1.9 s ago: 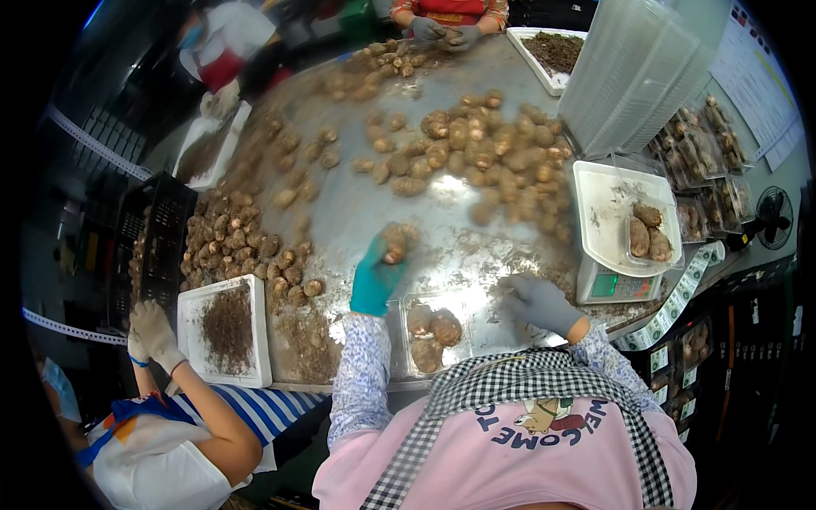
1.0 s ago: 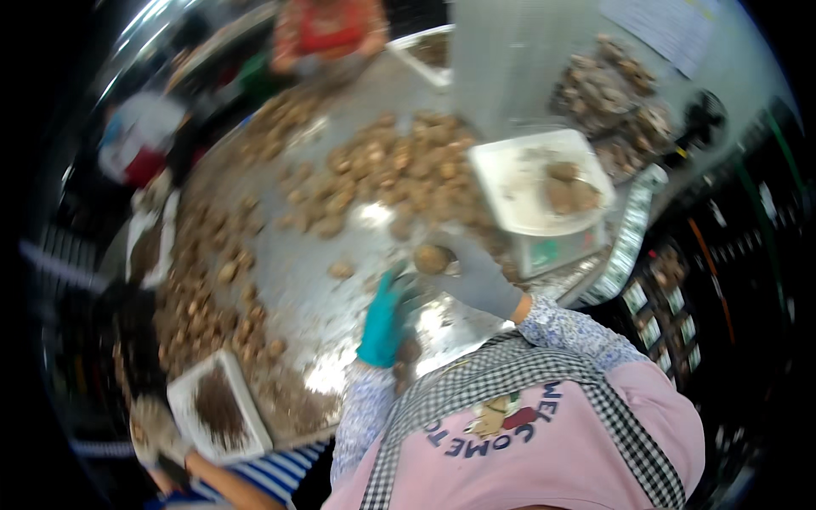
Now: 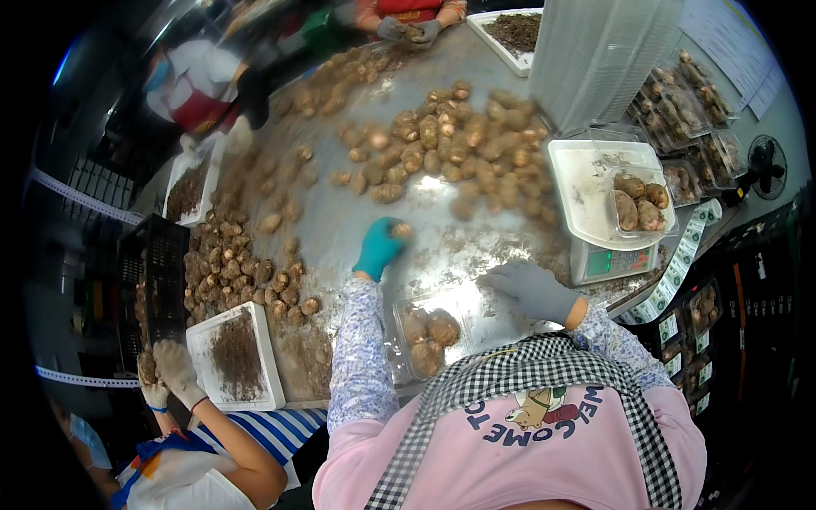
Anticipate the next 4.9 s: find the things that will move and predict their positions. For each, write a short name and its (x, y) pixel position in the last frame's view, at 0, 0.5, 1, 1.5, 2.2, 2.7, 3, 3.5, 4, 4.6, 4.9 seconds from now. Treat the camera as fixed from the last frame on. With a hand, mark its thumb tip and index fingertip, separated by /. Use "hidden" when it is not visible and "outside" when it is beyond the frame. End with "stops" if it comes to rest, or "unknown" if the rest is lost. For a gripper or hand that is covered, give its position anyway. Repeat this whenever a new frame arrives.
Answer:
small taro with pale tip: (400, 231) (459, 248) (464, 274) (448, 299) (448, 299) hidden hidden hidden hidden hidden hidden
long brown taro: (386, 193) (386, 193) (386, 193) (404, 204) (439, 229) (491, 265) (472, 269) (465, 269) (477, 278) (483, 285) (487, 277)
left hand: (406, 236)/(400, 221) (438, 244)/(458, 230) (469, 274)/(468, 258) (394, 207)/(382, 186) (421, 237)/(434, 208) (476, 257)/(485, 224) (453, 258)/(470, 238) (447, 268)/(465, 241) (458, 262)/(480, 246) (453, 271)/(477, 251) (475, 273)/(479, 248)
right hand: (499, 289)/(486, 278) (500, 274)/(500, 264) (489, 292)/(484, 270) (476, 301)/(477, 298) (488, 242)/(487, 244) (485, 248)/(486, 231) (500, 236)/(512, 238) (503, 244)/(505, 240) (496, 277)/(498, 269) (515, 265)/(522, 263) (485, 302)/(499, 294)

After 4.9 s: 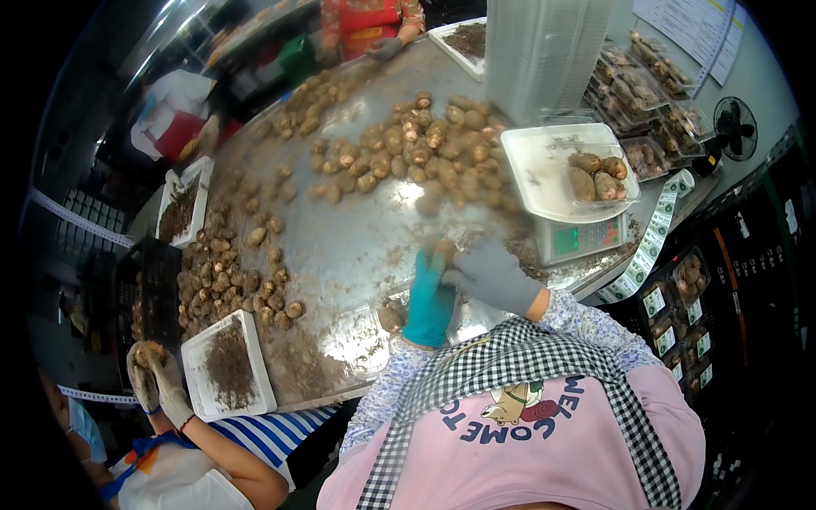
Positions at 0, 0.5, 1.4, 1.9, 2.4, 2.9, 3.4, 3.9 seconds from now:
long brown taro: (445, 255) (431, 289) (428, 340) (428, 340) (428, 340) (428, 340) hidden hidden
oval brown taro: (427, 205) (427, 205) (424, 224) (422, 236) (438, 256) (430, 262) stops
left hand: (436, 255)/(440, 234) (421, 273)/(439, 266) (432, 205)/(431, 181) (401, 229)/(418, 218) (423, 250)/(433, 234) (413, 252)/(427, 242) (409, 245)/(419, 256) (435, 264)/(423, 244)
right hand: (450, 283)/(463, 275) (443, 282)/(444, 276) (471, 281)/(465, 276) (458, 251)/(458, 244) (461, 235)/(465, 235) (458, 252)/(466, 250) (453, 250)/(461, 240) (454, 239)/(459, 238)

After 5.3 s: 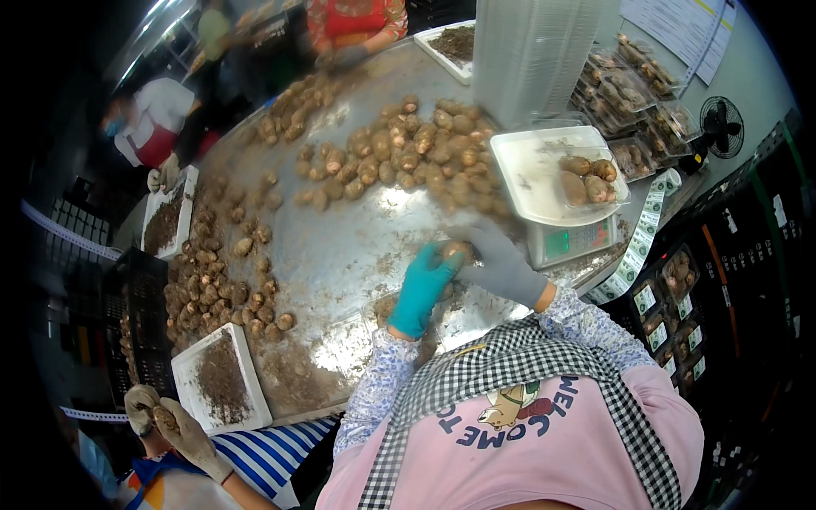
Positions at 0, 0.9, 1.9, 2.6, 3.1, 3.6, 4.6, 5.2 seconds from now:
oval brown taro: hidden (457, 319) hidden (529, 152) (519, 156) (468, 167) (471, 220) hidden
stubby taro with pink tip: (455, 254) (455, 282) (585, 158) (582, 166) stops
left hand: (456, 255)/(453, 246) (442, 291)/(460, 254) (591, 160)/(586, 143) (533, 150)/(527, 128) (523, 143)/(510, 125) (458, 151)/(453, 138) (479, 187)/(470, 171) (519, 165)/(510, 156)
right hand: (456, 266)/(454, 232) (505, 259)/(500, 246) (578, 283)/(571, 271) (608, 252)/(601, 245) (624, 229)/(620, 224) (588, 166)/(587, 148) (615, 164)/(612, 157) (663, 192)/(657, 187)

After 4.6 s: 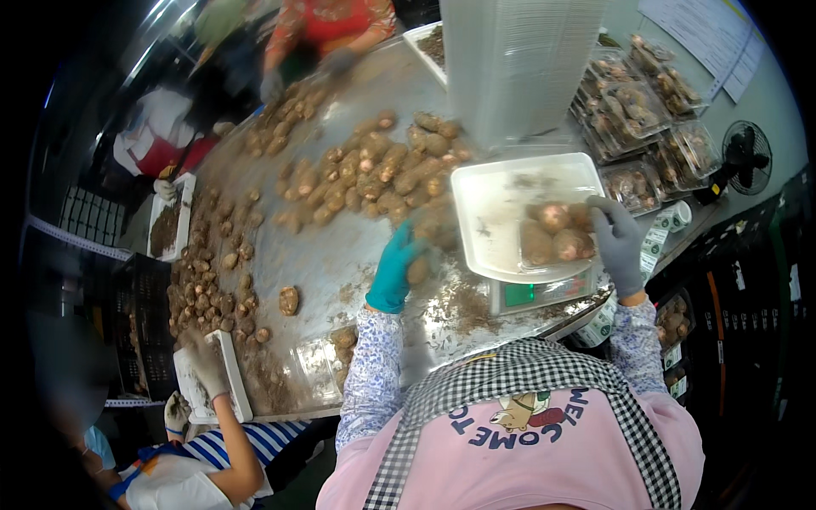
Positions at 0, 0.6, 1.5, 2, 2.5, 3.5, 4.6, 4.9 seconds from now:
oval brown taro: (417, 269) hidden hidden hidden (490, 287) (585, 325) (404, 342) (395, 342)
clear clamshell box of taro: (558, 233) (552, 230) (559, 230) (572, 234) (560, 231) (684, 376) hidden hidden
left hand: (425, 236)/(424, 212) (469, 214)/(465, 199) (406, 256)/(400, 254) (509, 256)/(500, 218) (507, 261)/(511, 260) (607, 303)/(610, 303) (387, 318)/(386, 305) (378, 322)/(376, 310)
right hand: (594, 213)/(592, 203) (655, 245)/(650, 237) (598, 161)/(584, 156) (605, 233)/(602, 211) (588, 260)/(590, 241) (676, 390)/(679, 380) outside outside

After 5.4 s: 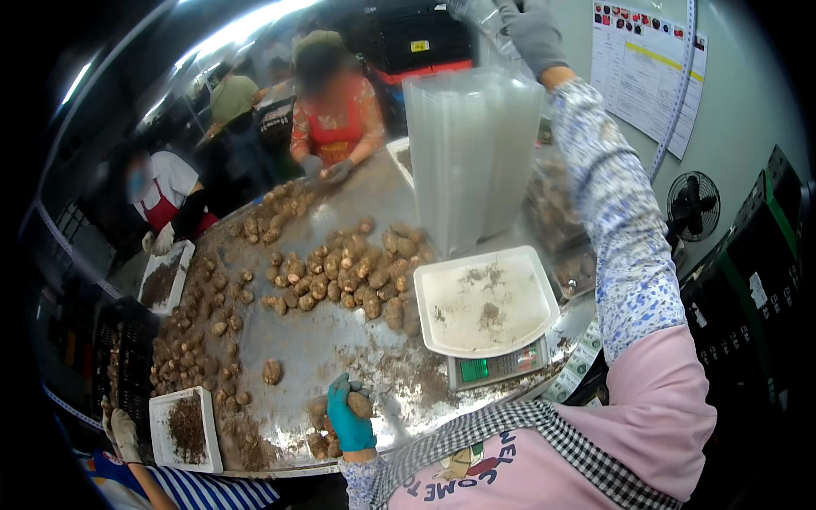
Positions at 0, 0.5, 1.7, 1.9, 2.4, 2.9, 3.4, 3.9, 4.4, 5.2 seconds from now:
oval brown taro: (358, 404) (368, 403) (417, 392) (410, 393) (374, 366) (376, 380) (378, 396) (380, 412) (383, 407) (469, 312)
clear plastic clamshell box: (495, 28) (491, 298) stops
oblong taro with pale end: hidden hidden hidden hidden hidden hidden (375, 336) (385, 375) (385, 371) (491, 314)
left hand: (344, 386)/(345, 376) (354, 384)/(359, 374) (417, 407)/(406, 380) (414, 405)/(404, 382) (369, 352)/(370, 347) (402, 303)/(388, 294) (382, 350)/(379, 329) (383, 397)/(381, 368) (381, 387)/(388, 372) (441, 312)/(433, 294)
right hand: (489, 9)/(497, 17) (477, 341)/(485, 331) (427, 396)/(415, 390) (422, 398)/(415, 391) (416, 400)/(425, 400) (422, 399)/(425, 396) (419, 382)/(420, 378) (395, 391)/(393, 388) (396, 387)/(395, 363) (480, 330)/(485, 319)

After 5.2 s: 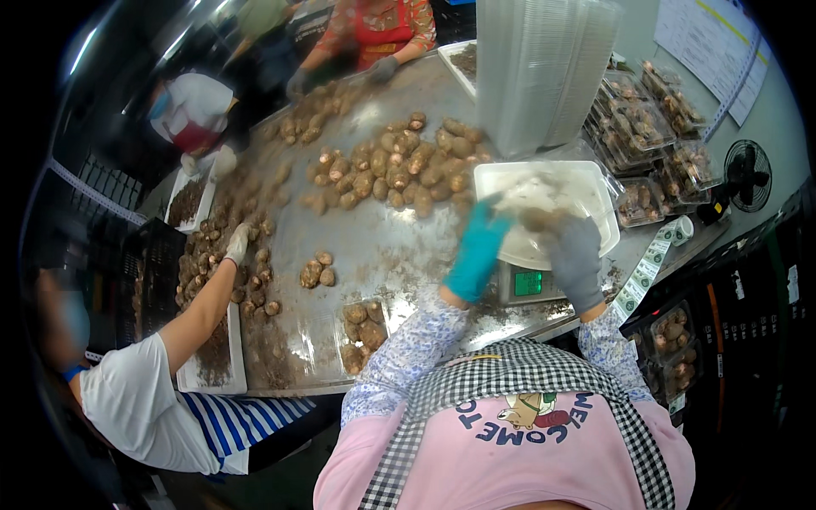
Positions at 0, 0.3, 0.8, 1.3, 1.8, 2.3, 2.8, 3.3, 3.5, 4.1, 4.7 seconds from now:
rough brown taro: hidden hidden (423, 216) (448, 275) (461, 260) (545, 220) (542, 229) (538, 238) stops
large rough taro: (310, 273) (310, 273) (310, 273) (310, 273) (310, 273) (321, 265) (332, 257) (411, 255) (432, 266) (421, 291) (358, 330)
left hand: (509, 213)/(499, 194) (435, 206)/(409, 188) (417, 223)/(417, 204) (431, 283)/(444, 253) (453, 278)/(444, 251) (347, 266)/(326, 243) (321, 251)/(334, 245) (388, 247)/(427, 243) (406, 258)/(444, 250) (412, 285)/(442, 272) (368, 333)/(347, 315)
right hand: (548, 239)/(553, 228) (529, 257)/(533, 244) (511, 254)/(510, 244) (461, 248)/(458, 237) (463, 278)/(474, 251) (550, 231)/(563, 219) (511, 231)/(509, 219) (451, 271)/(448, 231) (440, 285)/(429, 246) (449, 276)/(447, 263) (430, 291)/(435, 290)

